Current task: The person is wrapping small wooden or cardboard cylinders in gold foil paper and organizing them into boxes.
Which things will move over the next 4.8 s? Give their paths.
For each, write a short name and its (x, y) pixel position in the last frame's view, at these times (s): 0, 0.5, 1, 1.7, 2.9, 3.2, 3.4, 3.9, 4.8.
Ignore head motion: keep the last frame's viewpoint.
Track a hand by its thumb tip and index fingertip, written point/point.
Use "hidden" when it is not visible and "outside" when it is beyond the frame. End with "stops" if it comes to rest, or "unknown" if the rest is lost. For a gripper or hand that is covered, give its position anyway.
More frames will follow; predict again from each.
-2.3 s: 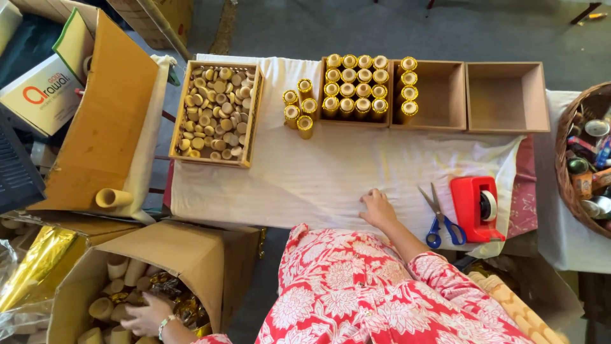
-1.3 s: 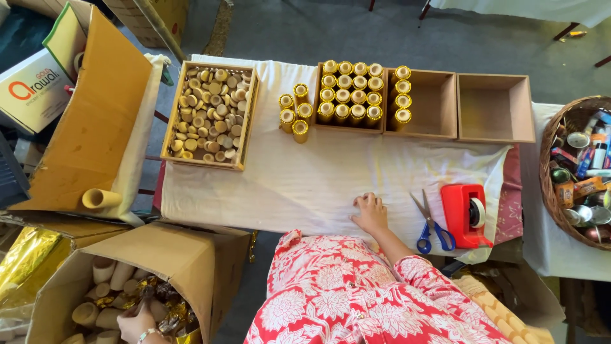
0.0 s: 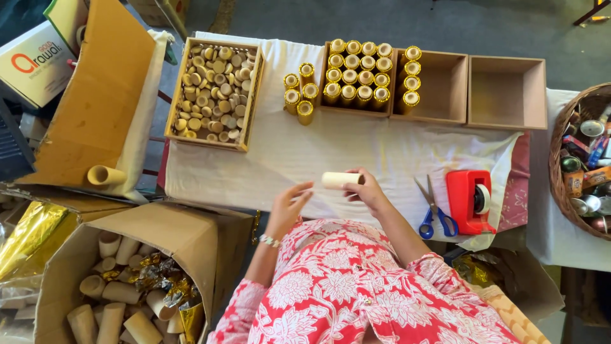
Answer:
cardboard tube: (341, 181) (359, 176) stops
gold and silver foil sheet: hidden hidden hidden hidden hidden hidden hidden (132, 272) (91, 293)
left hand: (307, 192)/(304, 177) (126, 244)/(98, 253) (160, 262)/(143, 278) (156, 288)/(138, 297) unknown
right hand: (343, 186)/(343, 174) (356, 184)/(362, 163) (352, 184)/(360, 167) stops

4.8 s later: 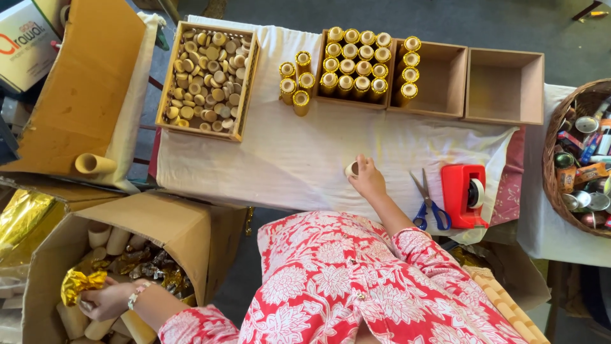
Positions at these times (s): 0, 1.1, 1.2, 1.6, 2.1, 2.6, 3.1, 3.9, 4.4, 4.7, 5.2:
gold and silver foil sheet: (82, 284) (323, 174) (327, 173) (330, 169) (322, 160) (352, 156) (347, 156) (351, 164) (351, 168) (350, 160) (355, 163)
left hand: (80, 296)/(81, 290) (314, 168)/(318, 161) (318, 169)/(322, 158) (312, 164)/(319, 165) (316, 162)/(313, 158) (337, 177)/(333, 168) (346, 180)/(344, 174) (333, 166)/(331, 166) (326, 173)/(333, 158) (328, 172)/(332, 150) (323, 174)/(320, 140)
right hand: (348, 176)/(357, 160) (335, 172)/(334, 162) (340, 169)/(338, 157) (354, 161)/(355, 157) (342, 169)/(353, 154) (351, 166)/(357, 157) (358, 169)/(354, 161) (373, 166)/(370, 156) (371, 166)/(367, 159) (355, 167)/(382, 155) (392, 159)/(392, 156)

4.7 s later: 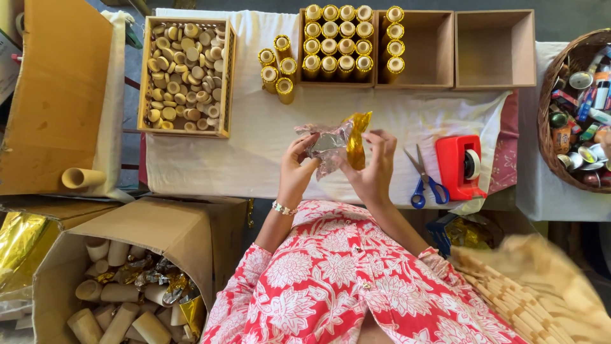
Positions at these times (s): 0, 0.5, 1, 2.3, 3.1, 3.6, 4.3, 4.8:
cardboard tube: hidden hidden hidden (373, 141) (353, 157) (348, 159) (340, 162) (334, 164)
gold and silver foil sheet: (336, 144) (343, 146) (330, 152) (324, 151) (348, 156) (338, 149) (344, 143) (344, 143)
left hand: (316, 159)/(317, 135) (310, 161)/(304, 127) (304, 150)/(271, 126) (319, 168)/(318, 143) (337, 176)/(337, 148) (325, 185)/(322, 149) (320, 181)/(321, 152) (318, 179)/(317, 159)
right hand: (341, 152)/(368, 136) (382, 138)/(381, 134) (359, 154)/(358, 150) (374, 149)/(378, 148) (354, 168)/(361, 155) (348, 174)/(355, 153) (350, 174)/(353, 154) (345, 176)/(346, 155)

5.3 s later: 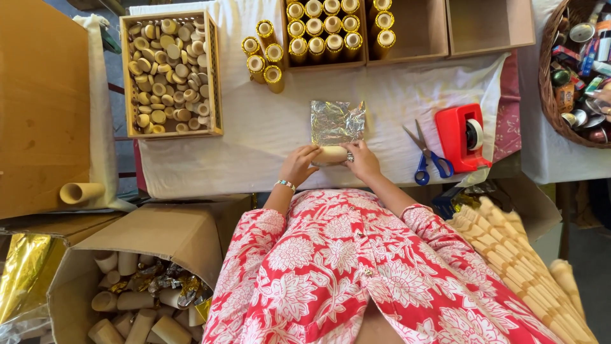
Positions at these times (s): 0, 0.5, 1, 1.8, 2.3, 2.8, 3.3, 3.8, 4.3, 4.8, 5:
cardboard tube: (329, 154) (332, 153) (331, 151) (329, 150) (328, 149) (331, 149) (331, 149) (331, 150) (333, 152) (332, 141) (339, 137)
gold and silver foil sheet: (338, 130) (336, 130) (338, 129) (336, 128) (338, 128) (337, 126) (336, 128) (336, 128) (337, 131) (334, 119) (340, 117)
left hand: (318, 169)/(320, 148) (313, 162)/(320, 148) (316, 158)/(321, 142) (312, 168)/(316, 146) (317, 162)/(318, 143) (319, 164)/(321, 139) (315, 163)/(324, 143) (315, 158)/(324, 143) (317, 161)/(323, 146) (319, 153)/(321, 137) (324, 149)/(325, 134)
right hand: (342, 165)/(341, 144) (341, 166)/(341, 145) (337, 173)/(338, 141) (343, 166)/(342, 151) (341, 165)/(343, 151) (344, 166)/(348, 154) (348, 158)/(348, 157) (348, 158)/(347, 158) (350, 159)/(348, 150) (352, 148)/(346, 138) (357, 141)/(352, 134)

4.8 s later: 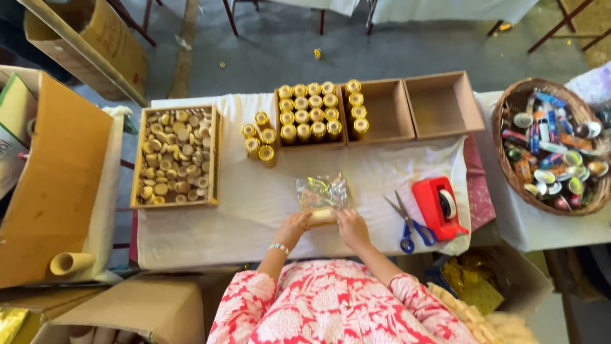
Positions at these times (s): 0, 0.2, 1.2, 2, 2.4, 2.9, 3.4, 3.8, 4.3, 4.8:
gold and silver foil sheet: (323, 197) (327, 195) (321, 197) (321, 200) (321, 199) (321, 200) (323, 199) (322, 203) (322, 202) (319, 209)

